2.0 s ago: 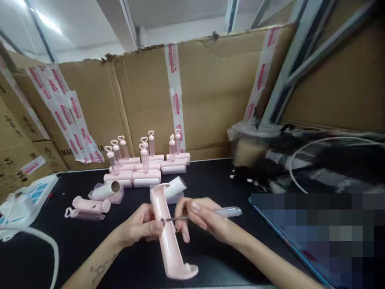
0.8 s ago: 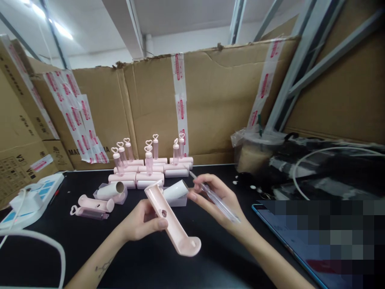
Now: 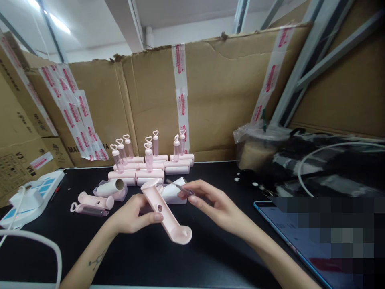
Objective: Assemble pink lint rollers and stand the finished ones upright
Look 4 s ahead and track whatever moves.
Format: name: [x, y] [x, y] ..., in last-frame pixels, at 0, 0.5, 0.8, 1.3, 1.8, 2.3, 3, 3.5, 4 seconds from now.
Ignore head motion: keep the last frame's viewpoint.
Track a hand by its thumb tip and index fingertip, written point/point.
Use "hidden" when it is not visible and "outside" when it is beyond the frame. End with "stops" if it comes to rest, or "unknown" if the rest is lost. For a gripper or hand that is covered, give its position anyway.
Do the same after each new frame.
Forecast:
pink lint roller frame with heart-loop handle: [164, 212] [162, 214] [162, 214] [162, 213] [164, 217] [162, 215] [165, 227] [164, 220] [156, 201]
clear-handled screwdriver: [189, 192] [185, 206] [184, 205] [183, 205] [182, 209] [185, 207] [183, 215] [182, 213] [203, 183]
left hand: [162, 216]/[161, 213] [159, 217]/[158, 212] [160, 217]/[159, 212] [158, 213]/[159, 214] [162, 212]/[157, 220] [160, 208]/[159, 219] [165, 220]/[161, 230] [163, 210]/[159, 225] [158, 203]/[157, 208]
right hand: [192, 196]/[182, 182] [183, 206]/[183, 206] [184, 205]/[184, 206] [184, 204]/[183, 204] [184, 208]/[182, 209] [187, 206]/[186, 207] [186, 214]/[184, 212] [184, 212]/[183, 213] [205, 187]/[200, 184]

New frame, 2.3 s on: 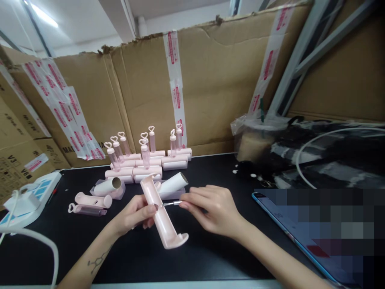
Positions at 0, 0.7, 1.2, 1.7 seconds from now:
pink lint roller frame with heart-loop handle: [159, 212] [162, 223] [161, 217] [152, 198]
clear-handled screwdriver: [182, 202] [180, 210] [179, 208] [200, 177]
left hand: [156, 205]/[156, 216] [162, 217]/[158, 226] [159, 206]/[156, 222] [154, 200]/[154, 205]
right hand: [184, 201]/[183, 202] [183, 209]/[182, 207] [181, 207]/[180, 208] [202, 180]/[197, 178]

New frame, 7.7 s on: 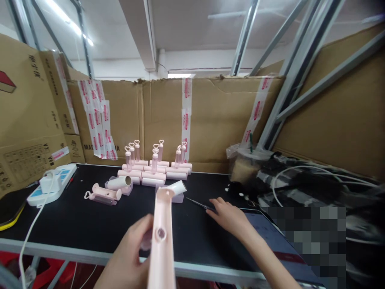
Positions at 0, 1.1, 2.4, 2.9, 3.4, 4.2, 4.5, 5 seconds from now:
pink lint roller frame with heart-loop handle: [161, 238] [170, 200] [165, 205] [164, 204] [165, 202] [168, 211] [167, 214] [167, 215]
clear-handled screwdriver: [206, 207] [199, 194] [185, 200] [186, 218] [179, 205] [176, 212] [173, 216] [172, 218]
left hand: [163, 236]/[163, 220] [165, 204]/[170, 197] [163, 204]/[165, 203] [163, 203]/[164, 203] [162, 203]/[163, 200] [167, 210]/[163, 210] [168, 213]/[163, 216] [167, 214]/[163, 217]
right hand: [210, 208]/[209, 204] [200, 182]/[195, 186] [188, 190]/[188, 192] [187, 209]/[179, 203] [181, 199]/[179, 201] [179, 203]/[180, 207] [178, 206]/[178, 210] [177, 208]/[178, 212]

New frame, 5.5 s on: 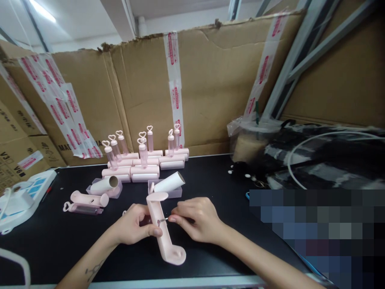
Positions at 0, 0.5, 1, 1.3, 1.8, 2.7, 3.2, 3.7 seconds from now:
pink lint roller frame with heart-loop handle: [161, 227] [161, 230] [162, 220] [161, 218] [161, 230] [163, 236] [163, 237] [161, 228]
clear-handled screwdriver: [171, 218] [169, 223] [172, 211] [171, 211] [172, 220] [171, 227] [171, 229] [176, 223]
left hand: [161, 229]/[156, 229] [161, 229]/[160, 227] [161, 224]/[163, 218] [161, 223]/[162, 216] [163, 234]/[160, 230] [166, 243]/[160, 237] [167, 246]/[160, 237] [163, 245]/[164, 227]
right hand: [172, 217]/[174, 218] [170, 217]/[171, 219] [174, 211]/[176, 210] [173, 209]/[177, 210] [173, 218]/[178, 219] [172, 223]/[178, 226] [170, 226]/[177, 231] [173, 221]/[174, 224]

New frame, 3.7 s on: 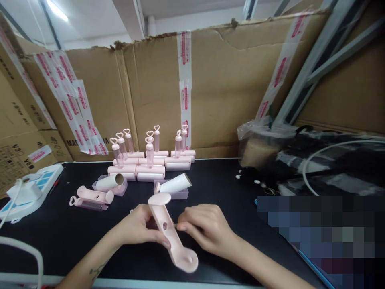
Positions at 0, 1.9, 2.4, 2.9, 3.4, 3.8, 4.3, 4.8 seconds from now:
pink lint roller frame with heart-loop handle: [168, 230] hidden [63, 165] [60, 165] [63, 175] stops
clear-handled screwdriver: [179, 226] hidden [217, 201] stops
white roll in a translucent cover: [173, 187] [92, 161] [82, 162] [76, 162] [79, 164] stops
pink lint roller frame with heart-loop handle: [151, 169] [151, 169] [151, 169] [151, 169] [148, 169] [160, 176] [169, 210] [139, 182]
translucent lint roller cover: [151, 177] [151, 177] [151, 177] [151, 177] [147, 176] [160, 183] [186, 206] [170, 186]
white adhesive roll: [151, 176] [151, 176] [151, 176] [151, 176] [147, 175] [159, 182] [181, 205] [143, 171]
right hand: [180, 223]/[181, 227] [83, 163]/[95, 150] [75, 156]/[80, 153] [63, 163]/[70, 157] [154, 177]/[156, 167] [171, 187]/[168, 176] [172, 187]/[169, 168] [180, 188]/[183, 176]

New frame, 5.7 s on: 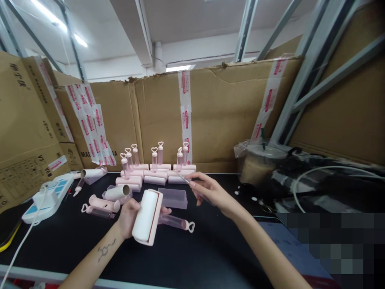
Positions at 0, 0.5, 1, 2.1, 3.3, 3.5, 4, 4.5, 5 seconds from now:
clear-handled screwdriver: [197, 184] [167, 212] [174, 200] [201, 187] [171, 207] [166, 207] [169, 202] [173, 201] [194, 202]
pink lint roller frame with heart-loop handle: [157, 218] [168, 274] [180, 285] [169, 221] [161, 208] [155, 207] [151, 209] [155, 216] [169, 213]
white adhesive roll: [146, 216] [160, 281] [166, 286] [168, 235] [153, 209] [148, 207] [143, 209] [145, 214] [133, 197]
left hand: [142, 202]/[161, 201] [151, 276]/[174, 231] outside/[184, 281] [177, 233]/[174, 219] [159, 193]/[157, 187] [154, 189]/[153, 187] [148, 184]/[147, 189] [155, 189]/[153, 195] [125, 172]/[136, 176]
right hand: [191, 183]/[185, 178] [172, 220]/[168, 212] [173, 200]/[172, 195] [199, 184]/[195, 183] [174, 214]/[165, 209] [171, 216]/[160, 208] [173, 208]/[165, 200] [166, 225]/[168, 217] [180, 221]/[183, 219]

